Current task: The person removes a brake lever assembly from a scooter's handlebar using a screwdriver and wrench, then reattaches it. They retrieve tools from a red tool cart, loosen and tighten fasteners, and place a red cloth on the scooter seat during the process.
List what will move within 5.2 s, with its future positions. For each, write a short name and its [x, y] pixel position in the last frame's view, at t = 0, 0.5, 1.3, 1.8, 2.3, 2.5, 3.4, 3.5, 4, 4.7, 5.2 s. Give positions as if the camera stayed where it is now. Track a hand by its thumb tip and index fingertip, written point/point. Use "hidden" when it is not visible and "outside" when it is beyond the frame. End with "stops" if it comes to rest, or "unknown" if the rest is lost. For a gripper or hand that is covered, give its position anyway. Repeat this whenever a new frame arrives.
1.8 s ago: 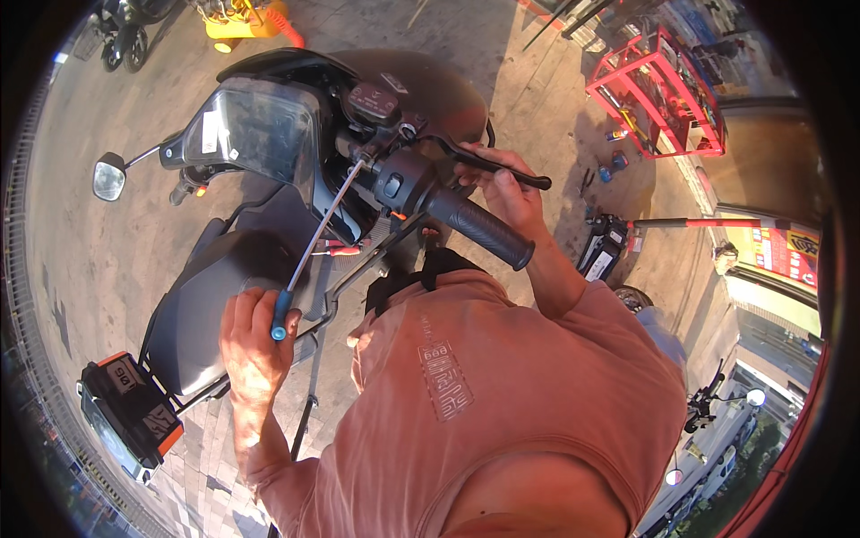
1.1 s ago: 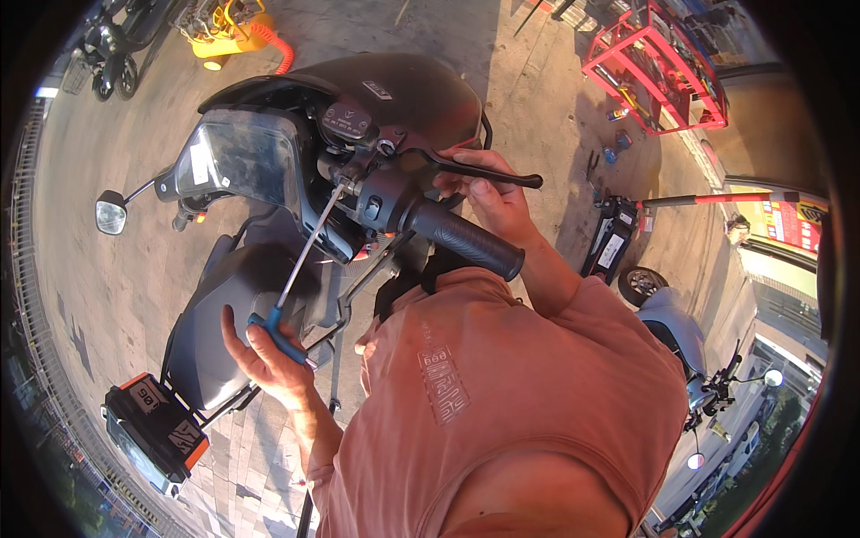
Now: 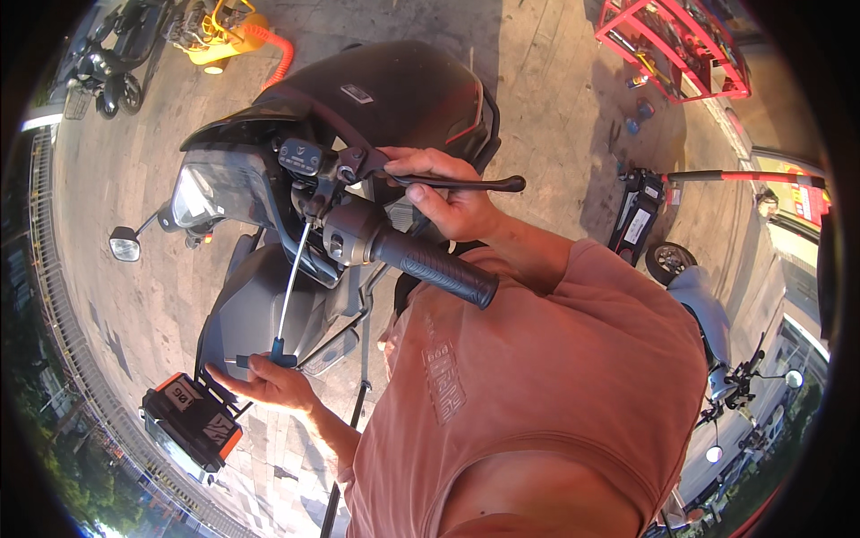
blue T-handle wrench: [289, 296] [287, 306] [282, 311] [283, 317] [285, 314] [289, 311] [280, 331] [306, 352] [349, 305] [390, 211] [399, 211]
left hand: [249, 362]/[217, 359] [322, 366]/[232, 349] [289, 371]/[239, 348] [281, 376]/[289, 336] [302, 360]/[251, 343] [320, 348]/[262, 345] [257, 365]/[281, 361] [284, 375]/[300, 359] [345, 308]/[353, 312] [411, 219]/[411, 220] [425, 250]/[424, 251]
right hand: [409, 190]/[391, 170] [414, 187]/[395, 168] [420, 184]/[400, 163] [424, 180]/[403, 162] [427, 178]/[407, 157] [427, 176]/[408, 157] [427, 173]/[412, 141] [425, 173]/[411, 137] [436, 184]/[433, 150] [545, 273]/[544, 258] [614, 204]/[611, 194]

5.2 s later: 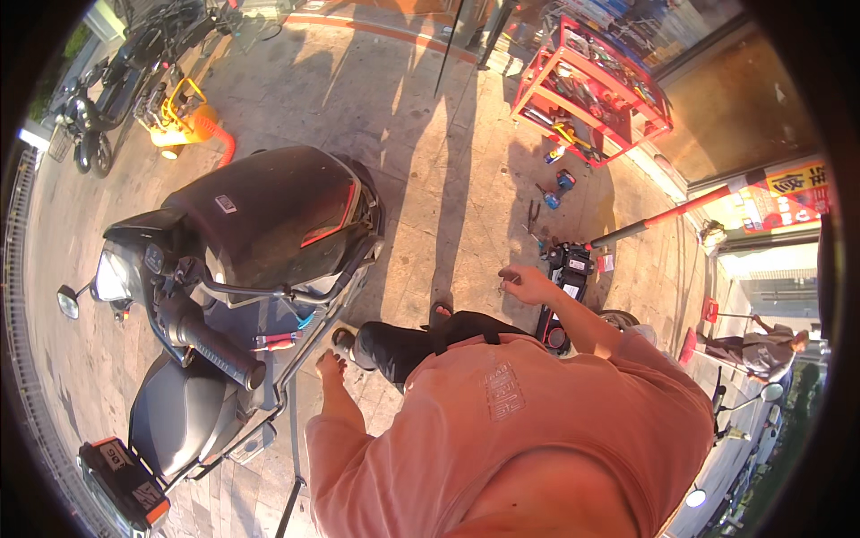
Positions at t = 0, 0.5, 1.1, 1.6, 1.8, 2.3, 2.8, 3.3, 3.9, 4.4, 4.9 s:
left hand: [329, 349]/[331, 350] [402, 371]/[402, 375] [387, 242]/[385, 253] [431, 131]/[430, 140] [451, 105]/[446, 113] [453, 110]/[453, 116] [514, 170]/[509, 178] [554, 233]/[551, 240] [515, 187]/[519, 193] [469, 135]/[471, 143] [357, 126]/[363, 130]
right hand: [504, 285]/[503, 275] [488, 216]/[483, 210] [542, 138]/[539, 139] [606, 83]/[606, 85] [611, 89]/[612, 90] [628, 103]/[629, 105] [556, 53]/[552, 50] [463, 60]/[456, 60] [455, 67]/[456, 71] [404, 28]/[403, 31] [412, 26]/[413, 29]

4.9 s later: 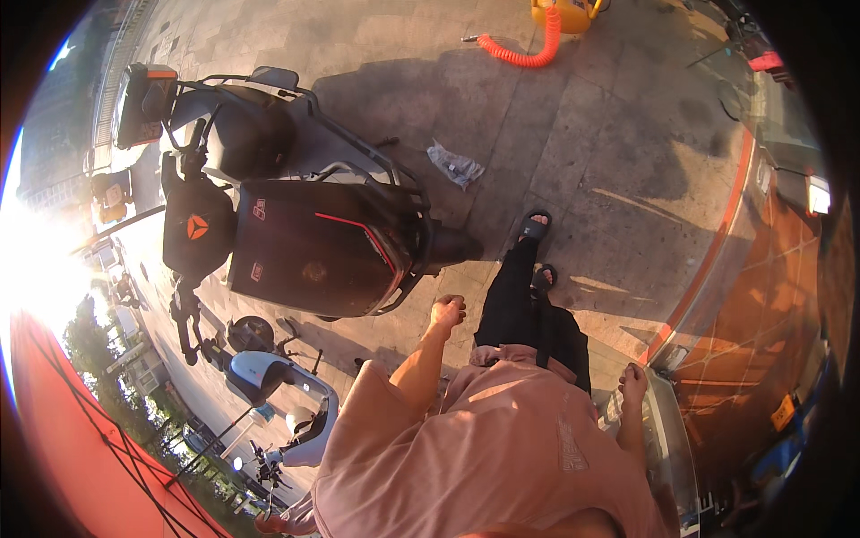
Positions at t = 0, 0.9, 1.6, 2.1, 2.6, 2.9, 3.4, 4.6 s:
left hand: [463, 299]/[465, 300] [667, 231]/[661, 227] [789, 308]/[785, 305] [815, 338]/[812, 335] unknown
right hand: [628, 367]/[628, 364] [660, 379]/[653, 379] [712, 420]/[708, 418] [757, 432]/[754, 430] unknown

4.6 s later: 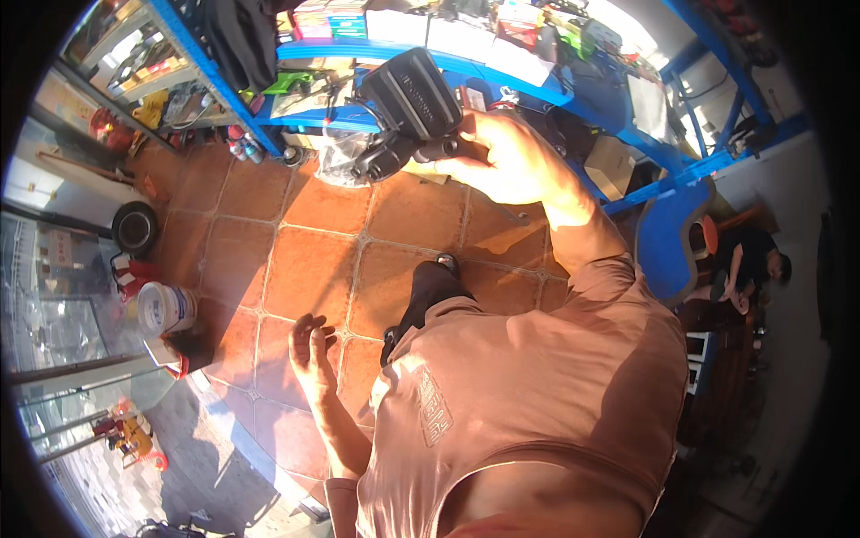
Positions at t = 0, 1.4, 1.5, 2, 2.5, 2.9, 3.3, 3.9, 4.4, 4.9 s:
black brake lever assembly with wire: [411, 121] outside outside outside outside outside outside outside outside outside
left hand: [316, 330]/[309, 315] outside outside outside outside outside outside outside outside outside
right hand: [446, 166]/[434, 142] [177, 423]/[180, 421] [173, 417]/[177, 417] [166, 510]/[165, 506] outside outside outside outside outside outside

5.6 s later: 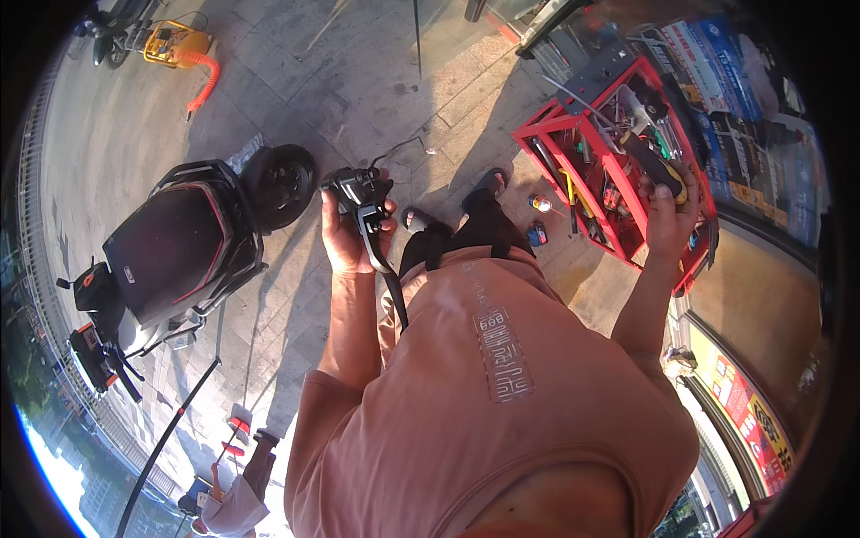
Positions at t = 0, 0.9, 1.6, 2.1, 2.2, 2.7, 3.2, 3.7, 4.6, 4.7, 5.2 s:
black brake lever assembly with wire: [367, 215] [291, 301] [309, 368] [307, 391] [308, 403] [302, 415] [277, 407] [256, 388] [268, 386] [266, 388] [259, 374]
yellow and black screwdriver: [637, 151] [251, 171] [214, 250] [237, 345] [251, 366] [222, 443] [195, 436] [153, 414] [154, 396] [151, 387] [112, 338]
left hand: [318, 194]/[360, 169] [269, 339]/[264, 302] [302, 406]/[281, 371] [303, 421]/[289, 394] [306, 433]/[285, 400] [298, 438]/[271, 395] [276, 430]/[251, 395] [255, 413]/[232, 375] [256, 405]/[247, 373] [255, 407]/[247, 374] [250, 398]/[242, 362]
right hand: [662, 181]/[671, 160] [247, 117]/[229, 102] [183, 213]/[168, 202] [223, 334]/[213, 339] [240, 356]/[233, 354] [191, 437]/[182, 428] [165, 427]/[160, 418] [138, 391]/[135, 383] [179, 384]/[169, 371] [179, 379]/[170, 367] [145, 339]/[135, 336]

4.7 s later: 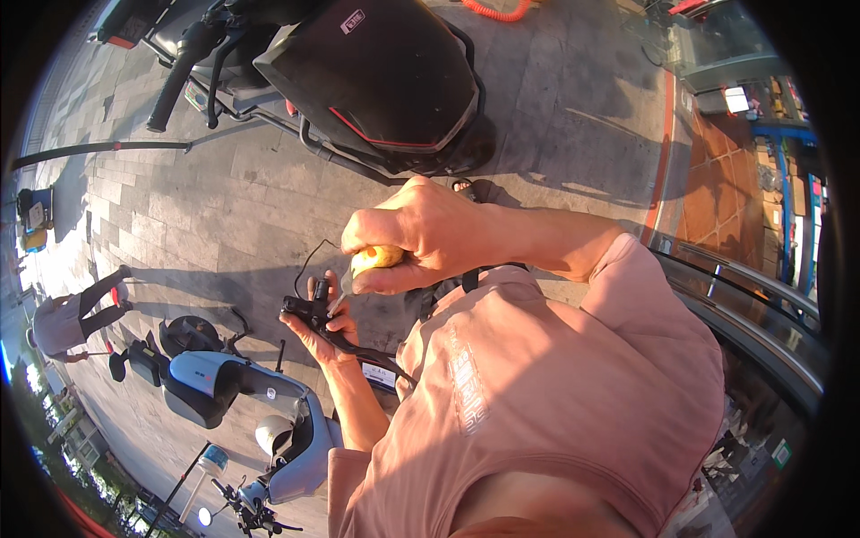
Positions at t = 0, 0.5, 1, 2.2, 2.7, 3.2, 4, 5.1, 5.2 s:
black brake lever assembly with wire: [320, 320] [347, 312] [353, 286] [371, 258] [368, 251] [341, 253] [318, 275] [354, 301] [365, 305]
yellow and black screwdriver: [359, 272] [381, 157] [346, 177] [353, 205] [345, 199] [315, 205] [297, 208] [455, 252] [469, 277]
left hand: [279, 319]/[309, 280] [301, 316]/[326, 270] [317, 292]/[336, 255] [350, 259]/[360, 240] [347, 252]/[358, 233] [317, 260]/[334, 234] [291, 285]/[307, 250] [312, 282]/[345, 265] [320, 289]/[355, 269]
right hand: [369, 286]/[368, 251] [394, 176]/[373, 137] [362, 171]/[349, 152] [361, 200]/[359, 182] [354, 196]/[349, 176] [310, 198]/[317, 173] [284, 183]/[289, 162] [496, 228]/[487, 199] [516, 253]/[510, 227]

